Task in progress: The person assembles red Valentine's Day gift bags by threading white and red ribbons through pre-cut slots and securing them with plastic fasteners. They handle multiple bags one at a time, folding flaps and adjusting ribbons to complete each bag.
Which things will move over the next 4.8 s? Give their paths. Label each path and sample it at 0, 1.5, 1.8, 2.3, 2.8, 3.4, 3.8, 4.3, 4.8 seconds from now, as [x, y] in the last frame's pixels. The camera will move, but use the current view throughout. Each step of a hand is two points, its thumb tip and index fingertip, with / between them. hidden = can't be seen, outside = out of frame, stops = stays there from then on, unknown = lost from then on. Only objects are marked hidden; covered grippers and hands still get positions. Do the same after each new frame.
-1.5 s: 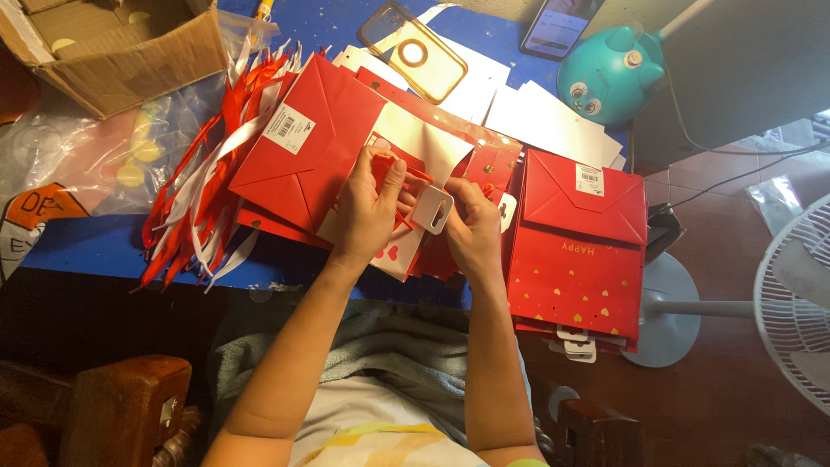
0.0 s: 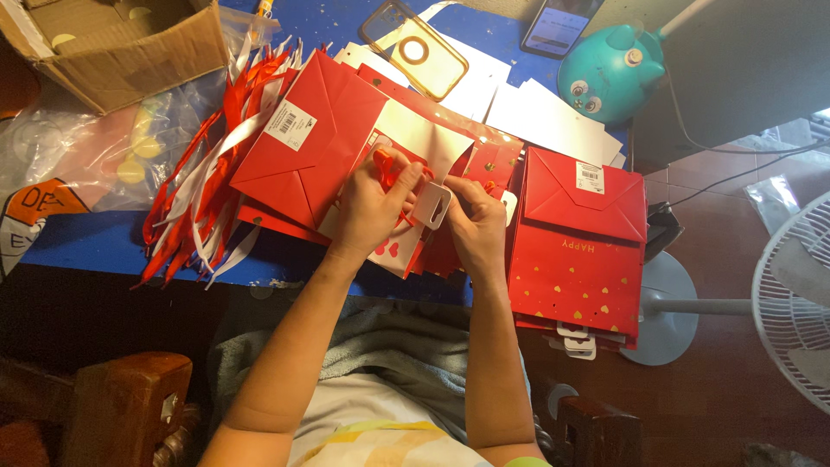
white and red "Packed with Love" gift bag: [357, 158] [357, 158] [357, 158] [357, 160] [355, 160] [356, 161] [363, 161] [366, 163] [374, 163]
red satin ribbon: [393, 166] [404, 175] [397, 176] [400, 172] [397, 173] [393, 173] [355, 134] [363, 131] [375, 141]
left hand: [419, 162]/[412, 170] [427, 177]/[420, 179] [420, 172]/[412, 174] [422, 175]/[417, 167] [423, 176]/[419, 178] [414, 171]/[408, 174] [388, 202]/[382, 177] [411, 232]/[425, 210] [408, 230]/[407, 221]
right hand: [442, 192]/[440, 178] [441, 199]/[440, 185] [445, 194]/[441, 184] [446, 191]/[445, 187] [439, 189]/[440, 183] [438, 188]/[439, 183] [456, 213]/[456, 189] [438, 240]/[434, 219] [425, 242]/[428, 219]

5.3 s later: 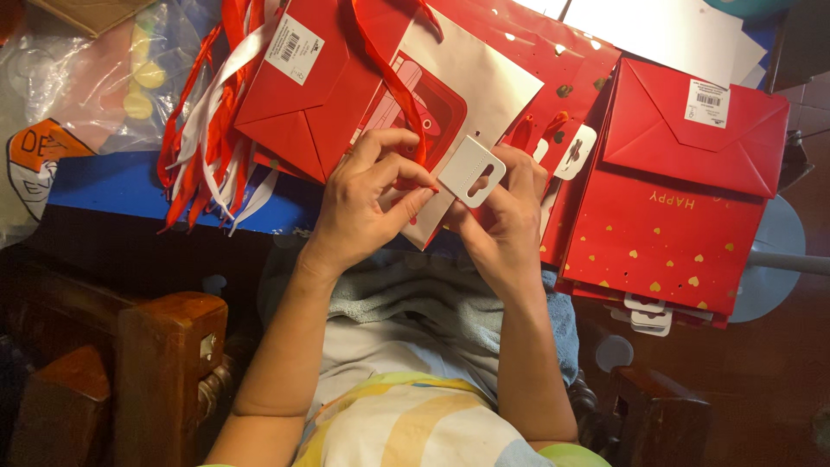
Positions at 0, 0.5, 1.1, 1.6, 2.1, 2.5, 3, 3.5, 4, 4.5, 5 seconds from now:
red satin ribbon: [381, 67] [374, 73] [354, 77] [356, 83] [358, 93] [360, 111] [374, 126] [393, 143] [416, 166] [429, 171] [437, 163]
left hand: [427, 194]/[426, 179] [439, 227]/[430, 180] [425, 212]/[429, 179] [427, 212]/[432, 172] [430, 214]/[432, 171] [428, 214]/[432, 174] [429, 216]/[431, 171] [435, 219]/[430, 171] [425, 207]/[424, 158] [426, 198]/[422, 150] [422, 196]/[419, 151]
right hand: [458, 209]/[456, 182] [450, 206]/[455, 181] [444, 207]/[458, 189] [463, 213]/[473, 203] [445, 204]/[450, 181] [444, 206]/[453, 180] [449, 213]/[457, 187] [448, 215]/[448, 176] [446, 213]/[452, 181] [448, 210]/[455, 175] [446, 216]/[459, 179]

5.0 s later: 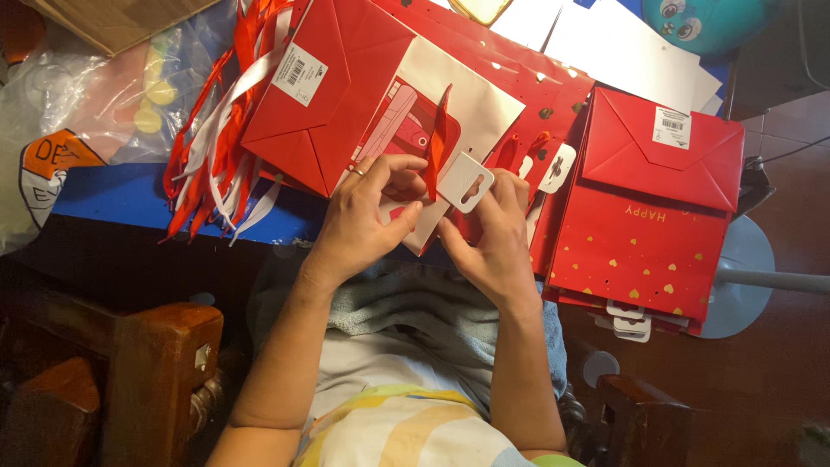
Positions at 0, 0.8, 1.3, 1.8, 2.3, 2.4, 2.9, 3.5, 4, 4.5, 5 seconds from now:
white and red "Packed with Love" gift bag: [380, 122] [380, 124] [381, 125] [379, 118] [376, 119] [365, 123] [335, 118] [329, 116] [323, 115] stops
red satin ribbon: [433, 175] [435, 179] [436, 180] [433, 183] [428, 184] [420, 184] [404, 169] [438, 255] [437, 261] [428, 265] [420, 266]
left hand: [419, 205]/[418, 164] [417, 203]/[417, 169] [419, 203]/[419, 171] [417, 201]/[419, 168] [434, 206]/[417, 162] [429, 201]/[409, 150] [395, 174]/[395, 132] [392, 174]/[383, 163] [387, 177]/[383, 168] stops
right hand: [441, 224]/[453, 190] [443, 228]/[449, 195] [441, 222]/[449, 193] [440, 217]/[453, 189] [439, 215]/[444, 187] [434, 213]/[438, 180] [419, 194]/[417, 162] [422, 190]/[422, 163] [425, 194]/[430, 156] [407, 200]/[407, 169] [410, 199]/[410, 171]

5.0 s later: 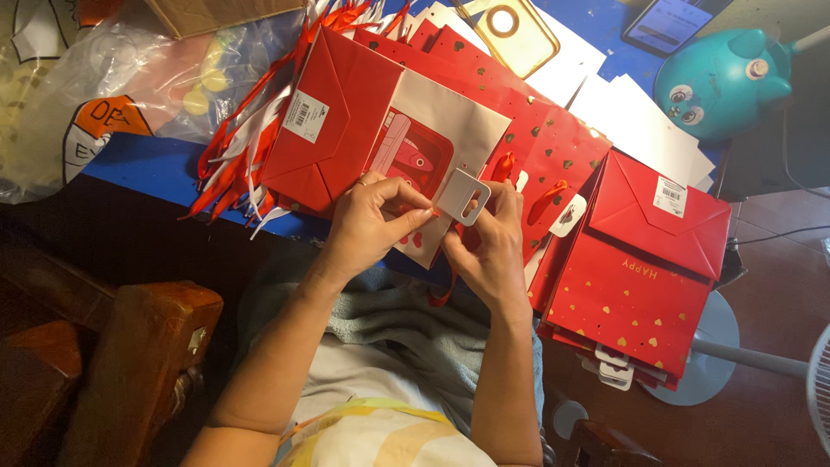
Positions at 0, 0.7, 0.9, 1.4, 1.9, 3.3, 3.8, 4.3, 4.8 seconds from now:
white and red "Packed with Love" gift bag: [384, 147] [384, 150] [383, 151] [383, 155] [384, 158] [355, 169] [398, 191] [418, 206] [414, 177]
red satin ribbon: [446, 292] [445, 294] [446, 293] [446, 294] [476, 280] hidden hidden hidden hidden
left hand: [430, 214]/[426, 205] [434, 219]/[428, 208] [434, 222]/[430, 213] [438, 224]/[432, 215] [445, 227]/[439, 213] [412, 239]/[394, 179] [465, 295]/[452, 216] [392, 234]/[368, 178] [379, 199]/[380, 173]
right hand: [447, 231]/[451, 208] [452, 231]/[456, 208] [456, 231]/[459, 207] [461, 228]/[462, 208] [512, 240]/[518, 240] [503, 187]/[511, 153] [501, 240]/[496, 220] [452, 235]/[449, 226] [429, 186]/[429, 177]

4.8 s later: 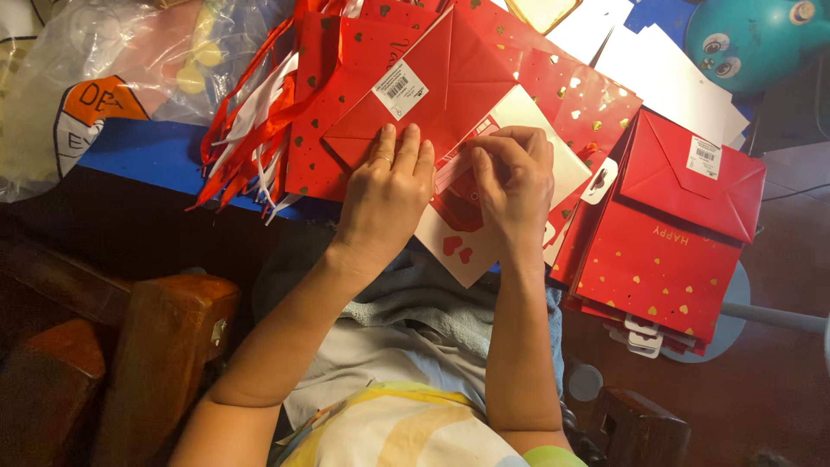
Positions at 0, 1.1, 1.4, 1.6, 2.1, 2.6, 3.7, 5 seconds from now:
left hand: [422, 169]/[422, 140] [421, 166]/[421, 126] [420, 166]/[420, 127] [418, 166]/[419, 129] [290, 199]/[299, 189] [244, 180]/[234, 153] [237, 250]/[231, 226] [270, 242]/[280, 211]
right hand: [476, 152]/[475, 142] [454, 137]/[466, 139] [449, 139]/[459, 142] [442, 139]/[451, 138] [440, 148]/[447, 135] [368, 187]/[362, 164] [287, 272]/[277, 227] [327, 283]/[307, 249]

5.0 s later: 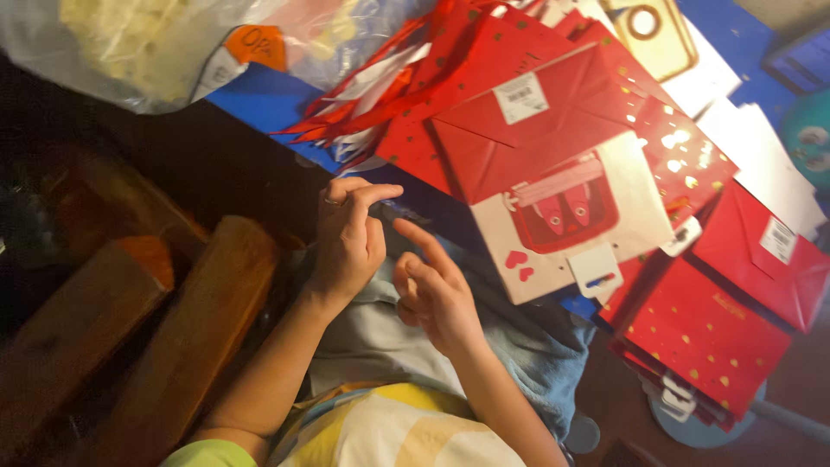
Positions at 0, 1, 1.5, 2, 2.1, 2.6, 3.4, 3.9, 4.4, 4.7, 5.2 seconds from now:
white and red "Packed with Love" gift bag: [551, 173] [557, 195] [664, 274] [668, 231] [667, 250] [671, 284] [680, 211] [659, 214] [649, 197] [637, 211] [616, 225]
left hand: [368, 214]/[393, 188] [570, 302]/[590, 276] [703, 384]/[760, 365] outside outside outside [594, 309]/[636, 308] [570, 298]/[592, 264] [591, 91]/[595, 11] [581, 108]/[595, 23] [565, 154]/[566, 88]
right hand: [414, 265]/[397, 229] [646, 368]/[647, 367] [605, 293]/[605, 262] [600, 178]/[620, 127] [595, 185]/[601, 132] [613, 179]/[611, 134] outside [829, 224]/[800, 195] [768, 160]/[792, 113] [738, 184]/[793, 132] [745, 196]/[735, 166]

